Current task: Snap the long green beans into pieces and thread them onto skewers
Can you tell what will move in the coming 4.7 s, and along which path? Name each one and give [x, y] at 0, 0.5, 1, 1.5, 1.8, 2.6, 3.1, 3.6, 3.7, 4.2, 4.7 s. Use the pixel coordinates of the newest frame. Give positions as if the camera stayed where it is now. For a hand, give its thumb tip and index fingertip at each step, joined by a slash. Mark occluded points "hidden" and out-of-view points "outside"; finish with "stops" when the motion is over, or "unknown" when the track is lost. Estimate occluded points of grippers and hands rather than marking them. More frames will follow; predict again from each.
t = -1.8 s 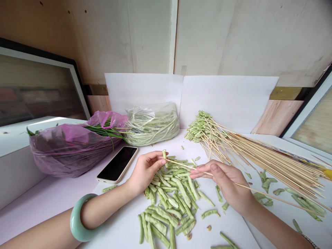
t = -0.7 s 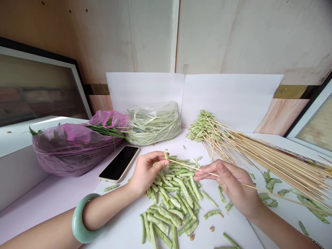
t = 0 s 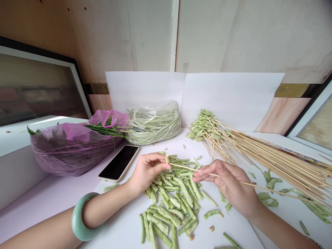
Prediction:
bamboo skewer: [241, 183] [229, 189] [245, 167] [242, 170] [242, 170] [246, 173] [237, 179] [236, 179] [236, 179] [237, 181] [234, 181]
slim green bean piece: [168, 161] [175, 177] [200, 156] [197, 158] [197, 158] [198, 158] [190, 163] [190, 164] [190, 164] [188, 167] [185, 169]
pale green bean piece: hidden hidden hidden hidden hidden [171, 154] [169, 156] [168, 157] [168, 157] [171, 159] [172, 161]
left hand: [175, 166]/[170, 166] [183, 183]/[179, 182] [176, 179]/[184, 176] [177, 186]/[185, 187] [181, 191]/[185, 186] [169, 157]/[169, 153] [171, 161]/[168, 158] [170, 159]/[166, 160] [170, 158]/[166, 160] [174, 163]/[167, 164] [175, 169]/[169, 167]
right hand: [216, 164]/[204, 175] [203, 174]/[192, 186] [229, 150]/[218, 160] [226, 153]/[214, 163] [224, 153]/[212, 162] [230, 156]/[216, 163] [220, 161]/[207, 169] [218, 162]/[207, 171] [217, 161]/[206, 171] [216, 162]/[204, 172] [212, 164]/[203, 175]

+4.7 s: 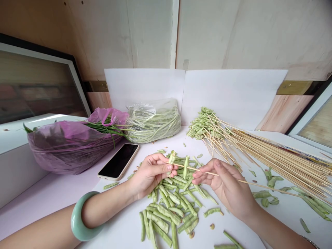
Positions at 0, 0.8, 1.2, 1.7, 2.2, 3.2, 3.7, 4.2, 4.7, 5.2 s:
bamboo skewer: [236, 179] [246, 165] [245, 167] [241, 176] [242, 181] [242, 182] [241, 182] [230, 185] [242, 168] [240, 171]
slim green bean piece: [186, 167] [203, 148] [200, 152] [192, 161] [191, 165] [189, 169] [189, 169] [182, 174] [198, 157] [196, 159]
pale green bean piece: [172, 159] [198, 147] [195, 150] [187, 159] [185, 162] [184, 166] [184, 166] [179, 172] [194, 155] [192, 157]
short green bean piece: hidden hidden hidden [167, 155] [168, 157] [169, 163] [169, 164] [175, 171] [190, 154] [188, 157]
left hand: [175, 167]/[169, 165] [171, 176]/[174, 178] [163, 178]/[169, 179] [172, 157]/[167, 158] [173, 161]/[168, 159] [176, 166]/[167, 165] [176, 168]/[168, 167] [181, 177]/[175, 173] [155, 173]/[163, 178] [155, 176]/[161, 179]
right hand: [212, 162]/[204, 173] [236, 147]/[222, 154] [233, 150]/[219, 156] [221, 159]/[209, 167] [220, 161]/[207, 171] [220, 164]/[207, 176] [218, 164]/[205, 176] [209, 167]/[197, 180] [229, 152]/[217, 160] [226, 155]/[213, 162]

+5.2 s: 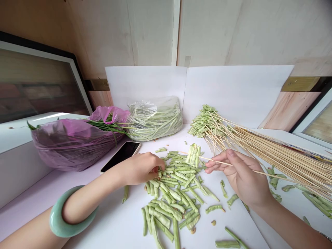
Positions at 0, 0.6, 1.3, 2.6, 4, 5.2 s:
bamboo skewer: [243, 168] [240, 175] [240, 181] [232, 183] [241, 177] [232, 184]
slim green bean piece: [198, 156] [192, 164] [190, 164] [184, 172] [190, 164] [184, 171]
pale green bean piece: [193, 154] [187, 161] [185, 161] [179, 170] [186, 162] [180, 169]
short green bean piece: [189, 154] [182, 161] [181, 161] [176, 170] [182, 161] [176, 169]
short green bean piece: hidden [166, 158] [168, 158] [173, 169] [179, 160] [173, 168]
short green bean piece: hidden hidden hidden hidden [167, 158] [170, 166]
left hand: [156, 174]/[163, 176] [172, 154]/[166, 153] [172, 162]/[169, 152] [180, 175]/[174, 165] [171, 161]/[169, 156] [177, 175]/[169, 167]
right hand: [228, 152]/[215, 160] [221, 158]/[209, 168] [219, 162]/[206, 172] [208, 165]/[198, 178] [217, 159]/[206, 170] [209, 166]/[198, 179]

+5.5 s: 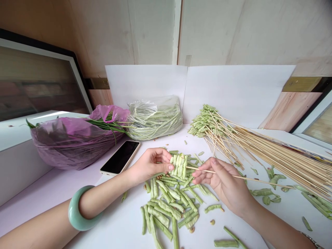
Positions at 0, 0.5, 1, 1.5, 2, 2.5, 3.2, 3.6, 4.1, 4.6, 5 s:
bamboo skewer: [232, 176] [233, 172] [235, 171] [235, 171] [235, 170] [235, 170] [237, 170] [234, 172] [238, 170] [235, 173] [235, 173]
slim green bean piece: [185, 167] [187, 164] [190, 160] [190, 160] [190, 160] [190, 159] [192, 158] [189, 160] [193, 157] [189, 162] [189, 162]
pale green bean piece: [181, 165] [183, 162] [187, 158] [186, 158] [186, 158] [187, 157] [188, 156] [185, 158] [189, 155] [186, 160] [185, 160]
short green bean piece: [177, 165] [179, 162] [182, 158] [183, 158] [183, 158] [183, 157] [184, 155] [182, 158] [185, 154] [182, 160] [182, 160]
short green bean piece: [174, 164] [176, 161] [179, 157] [180, 157] [180, 157] [180, 157] [181, 155] [178, 157] [182, 153] [179, 159] [179, 159]
short green bean piece: [172, 162] [173, 161] [176, 157] [176, 157] [176, 158] [177, 157] [178, 155] [175, 157] [180, 153] [176, 159] [176, 159]
short green bean piece: hidden hidden hidden hidden hidden hidden [165, 153] [168, 158] [172, 165] [167, 156] [167, 155]
left hand: [178, 169]/[171, 163] [171, 149]/[172, 162] [158, 159]/[157, 160] [153, 165]/[152, 167] [161, 172]/[158, 174] [174, 200]/[178, 198] [168, 150]/[164, 151] [171, 157]/[168, 154] [172, 168]/[173, 168] [174, 154]/[173, 159] [175, 158]/[171, 163]
right hand: [210, 159]/[202, 171] [212, 156]/[207, 167] [215, 154]/[209, 164] [214, 153]/[208, 163] [213, 153]/[207, 164] [214, 153]/[208, 162] [215, 152]/[209, 159] [214, 154]/[208, 164] [218, 152]/[210, 159] [215, 156]/[207, 166] [215, 156]/[207, 166]

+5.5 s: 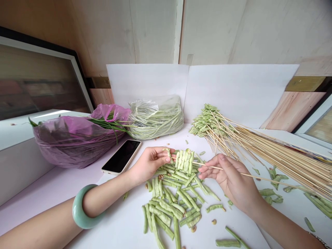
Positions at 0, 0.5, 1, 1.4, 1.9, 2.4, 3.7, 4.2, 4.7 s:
bamboo skewer: [238, 173] [234, 174] [233, 174] [232, 174] [227, 172] [212, 148] [243, 136] [251, 121] [236, 131]
slim green bean piece: [191, 163] [189, 165] [188, 166] [187, 165] [183, 166] [173, 153] [218, 113] [222, 95] hidden
pale green bean piece: [187, 160] [185, 164] [184, 164] [183, 164] [179, 164] [170, 152] [216, 110] [219, 93] hidden
short green bean piece: [183, 160] [181, 164] [181, 164] [179, 163] [176, 164] [166, 152] [214, 110] [217, 92] hidden
short green bean piece: [180, 159] [178, 163] [178, 163] [176, 162] [173, 164] [163, 152] [211, 109] [215, 91] hidden
short green bean piece: [177, 159] [175, 163] [175, 163] [174, 162] [169, 163] [161, 152] [209, 108] [213, 91] hidden
short green bean piece: [169, 156] [171, 160] [171, 161] [171, 160] [166, 162] [158, 152] [208, 107] [212, 88] hidden
left hand: [178, 159]/[174, 161] [180, 165]/[174, 168] [181, 165]/[175, 170] [180, 163]/[173, 169] [181, 168]/[176, 166] [173, 154]/[171, 150] [165, 143]/[162, 137] [168, 146]/[165, 140] [171, 149]/[167, 144]
right hand: [218, 157]/[209, 166] [214, 157]/[206, 169] [213, 157]/[205, 169] [212, 157]/[204, 169] [212, 164]/[203, 168] [225, 147]/[227, 146] [242, 136]/[243, 136] [261, 127]/[252, 136] [237, 137]/[238, 137]

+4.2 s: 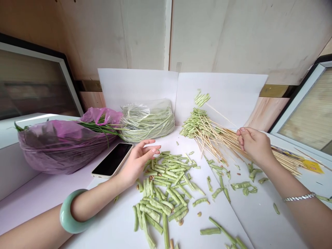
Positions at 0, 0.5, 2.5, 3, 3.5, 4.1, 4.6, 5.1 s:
bamboo skewer: [231, 122] [220, 132] hidden hidden hidden hidden hidden hidden
bamboo skewer: hidden hidden hidden hidden [281, 136] [315, 120] hidden hidden
left hand: [158, 147]/[155, 142] [161, 150]/[157, 145] [164, 154]/[162, 150] [161, 153]/[160, 148] [164, 157]/[162, 151] [164, 162]/[166, 158] [166, 182]/[175, 165] [162, 199]/[164, 194]
right hand: [238, 128]/[232, 136] [221, 137]/[221, 137] unknown

